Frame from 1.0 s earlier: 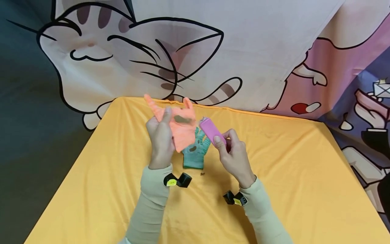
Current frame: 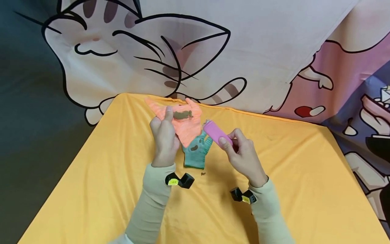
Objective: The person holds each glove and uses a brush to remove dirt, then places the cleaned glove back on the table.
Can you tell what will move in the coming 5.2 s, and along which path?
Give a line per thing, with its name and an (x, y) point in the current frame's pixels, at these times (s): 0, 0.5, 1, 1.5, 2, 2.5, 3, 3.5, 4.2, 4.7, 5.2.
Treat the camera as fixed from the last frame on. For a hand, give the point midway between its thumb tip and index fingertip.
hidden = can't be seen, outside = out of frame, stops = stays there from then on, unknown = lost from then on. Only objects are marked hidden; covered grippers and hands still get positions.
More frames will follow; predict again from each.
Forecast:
orange knit glove: (183, 121) (195, 130) (190, 126) (202, 134) (193, 127) (207, 125) (192, 123) (205, 127) (198, 125) (190, 124) (203, 128)
pink scrub brush: (217, 134) (210, 132) (220, 133) (212, 131) (215, 133) (230, 125) (218, 131) (223, 127) (233, 125) (214, 133) (220, 128)
left hand: (172, 104) (197, 113) (181, 106) (200, 117) (187, 110) (207, 115) (187, 107) (205, 116) (193, 110) (183, 107) (198, 110)
right hand: (223, 142) (217, 142) (226, 142) (219, 140) (222, 142) (233, 134) (223, 140) (226, 138) (237, 135) (220, 142) (225, 138)

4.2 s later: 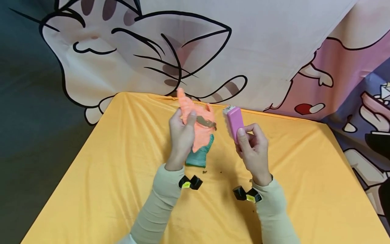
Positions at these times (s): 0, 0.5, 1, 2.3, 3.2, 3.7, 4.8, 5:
orange knit glove: (200, 124) (192, 123) (205, 127) (210, 121) (209, 130) (185, 122) (198, 124) (209, 131)
pink scrub brush: (235, 124) (216, 132) (222, 127) (228, 124) (220, 126) (237, 121) (228, 123) (220, 126)
left hand: (195, 109) (185, 106) (199, 109) (211, 113) (214, 113) (179, 106) (194, 110) (204, 109)
right hand: (239, 134) (222, 141) (228, 137) (234, 130) (227, 134) (242, 130) (235, 134) (227, 137)

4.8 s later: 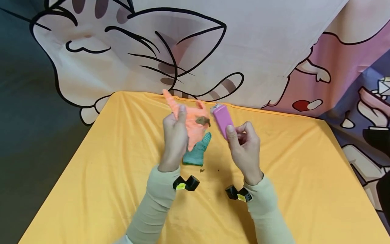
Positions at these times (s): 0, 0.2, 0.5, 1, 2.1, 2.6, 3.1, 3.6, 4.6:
orange knit glove: (193, 123) (204, 130) (184, 120) (200, 133) (201, 131) (172, 120) (198, 133) (180, 119) (206, 123)
pink scrub brush: (223, 121) (215, 124) (210, 129) (206, 127) (210, 126) (215, 129) (207, 130) (210, 132) (226, 122)
left hand: (189, 109) (199, 108) (175, 105) (196, 112) (195, 109) (164, 105) (192, 109) (171, 103) (211, 119)
right hand: (231, 133) (223, 135) (219, 138) (215, 138) (214, 138) (219, 136) (213, 140) (217, 140) (229, 132)

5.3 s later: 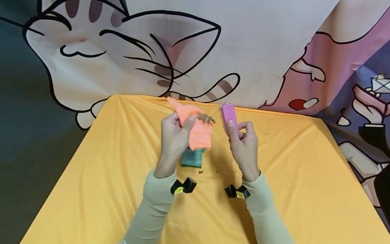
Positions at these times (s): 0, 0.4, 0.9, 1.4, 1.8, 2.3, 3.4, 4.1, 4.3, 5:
orange knit glove: (197, 125) (201, 127) (201, 129) (203, 131) (201, 131) (202, 142) (184, 121) (197, 127) (195, 127) (202, 129)
pink scrub brush: (230, 119) (219, 125) (225, 123) (220, 125) (230, 120) (214, 130) (222, 125) (215, 126) (216, 126) (221, 125)
left hand: (194, 115) (208, 124) (203, 127) (206, 129) (201, 128) (211, 125) (182, 106) (205, 116) (199, 115) (204, 117)
right hand: (232, 129) (222, 134) (229, 130) (225, 132) (233, 129) (218, 142) (227, 131) (220, 136) (221, 135) (226, 134)

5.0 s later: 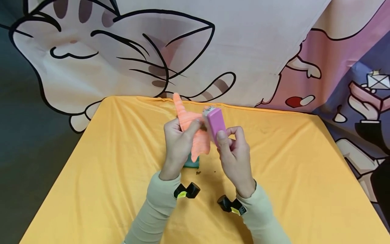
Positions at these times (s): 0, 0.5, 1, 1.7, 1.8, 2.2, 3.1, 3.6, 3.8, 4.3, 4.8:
orange knit glove: (197, 130) (184, 125) (178, 125) (185, 126) (186, 127) (184, 120) (200, 126) (203, 128) (202, 133) (204, 129) (178, 125)
pink scrub brush: (216, 126) (218, 124) (212, 131) (204, 130) (207, 129) (219, 121) (221, 120) (222, 121) (228, 120) (223, 123) (220, 124)
left hand: (199, 118) (187, 113) (170, 110) (186, 114) (181, 112) (183, 111) (201, 118) (206, 120) (196, 117) (208, 120) (170, 108)
right hand: (222, 135) (222, 135) (217, 138) (208, 138) (212, 137) (221, 131) (226, 127) (228, 129) (230, 126) (226, 133) (224, 131)

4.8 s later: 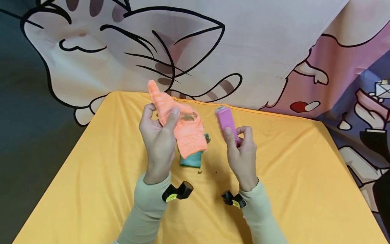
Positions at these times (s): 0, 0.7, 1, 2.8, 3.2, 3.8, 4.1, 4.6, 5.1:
orange knit glove: (185, 125) (192, 127) (197, 126) (198, 129) (203, 132) (201, 132) (206, 133) (209, 137) (211, 139)
pink scrub brush: (227, 125) (219, 127) (235, 123) (234, 123) (219, 132) (239, 123) (234, 125) (227, 128) (227, 128)
left hand: (179, 107) (186, 108) (197, 112) (193, 113) (205, 123) (198, 117) (211, 123) (215, 131) (218, 136)
right hand: (230, 133) (223, 136) (235, 134) (237, 132) (225, 139) (241, 133) (237, 136) stops

